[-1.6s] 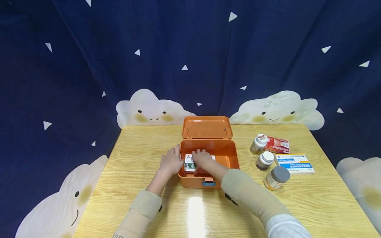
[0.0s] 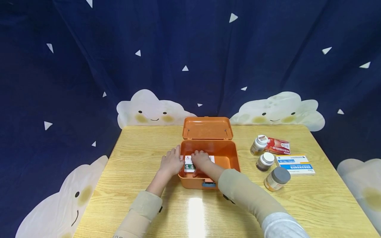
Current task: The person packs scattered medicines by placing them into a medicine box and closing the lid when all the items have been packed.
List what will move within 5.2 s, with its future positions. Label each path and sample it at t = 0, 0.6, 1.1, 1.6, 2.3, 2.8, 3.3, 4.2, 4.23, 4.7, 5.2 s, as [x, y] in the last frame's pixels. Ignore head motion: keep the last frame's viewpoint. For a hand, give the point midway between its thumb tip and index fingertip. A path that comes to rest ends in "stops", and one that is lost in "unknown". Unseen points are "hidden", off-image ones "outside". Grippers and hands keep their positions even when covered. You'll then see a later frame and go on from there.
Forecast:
right hand: [195, 167] [196, 165] [196, 161] [198, 156] [226, 133] [250, 128] [274, 129] [292, 155] [292, 156] [289, 163] [287, 164]

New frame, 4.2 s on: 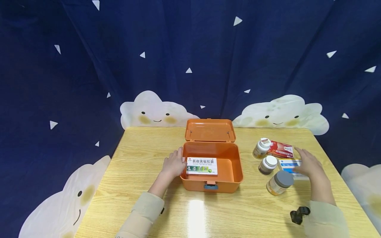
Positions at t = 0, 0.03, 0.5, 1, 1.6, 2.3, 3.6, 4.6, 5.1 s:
blue, white and yellow medicine carton: [298, 169] [298, 169] [298, 169] [298, 169] [298, 169] [297, 169] [298, 162] [273, 140] [252, 139]
right hand: [295, 158] [295, 159] [292, 167] [291, 167] [288, 167] [286, 168] [292, 156] [268, 137] [246, 138]

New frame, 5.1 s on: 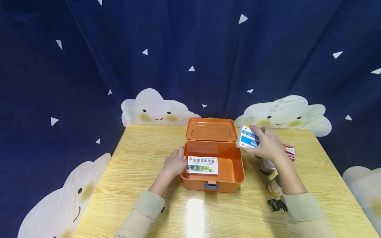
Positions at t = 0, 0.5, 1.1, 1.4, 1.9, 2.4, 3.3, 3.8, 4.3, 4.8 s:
blue, white and yellow medicine carton: [255, 140] [238, 143] [222, 148] [215, 153] [209, 157] [206, 160] [203, 163] stops
right hand: [248, 138] [230, 142] [213, 148] [207, 152] [200, 157] [197, 159] [195, 163] stops

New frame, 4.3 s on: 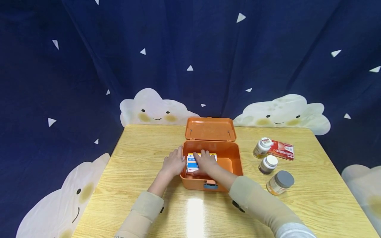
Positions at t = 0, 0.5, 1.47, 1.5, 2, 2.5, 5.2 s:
right hand: [194, 164] [195, 163] [224, 137] [226, 136] [254, 130] [274, 132] [282, 155]

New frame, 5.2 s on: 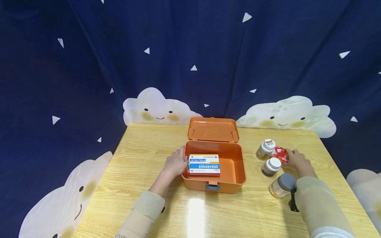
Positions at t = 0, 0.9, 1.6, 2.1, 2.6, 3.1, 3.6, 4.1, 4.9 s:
red medicine carton: [286, 157] [289, 164] [290, 165] [290, 161] [295, 154] [293, 144] [280, 136] [257, 132] [226, 141]
right hand: [286, 158] [287, 163] [288, 164] [291, 160] [297, 152] [296, 142] [282, 134] [259, 132] [227, 141]

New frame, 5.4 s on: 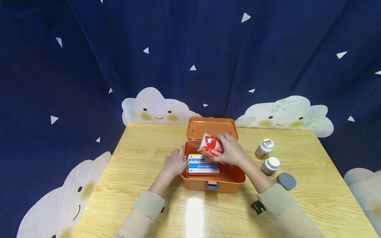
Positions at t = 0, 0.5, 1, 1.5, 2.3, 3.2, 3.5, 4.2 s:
red medicine carton: [214, 148] [208, 153] [206, 157] [204, 159] stops
right hand: [215, 147] [207, 152] [204, 158] [203, 160] [202, 161] [208, 156] [216, 154] [249, 150]

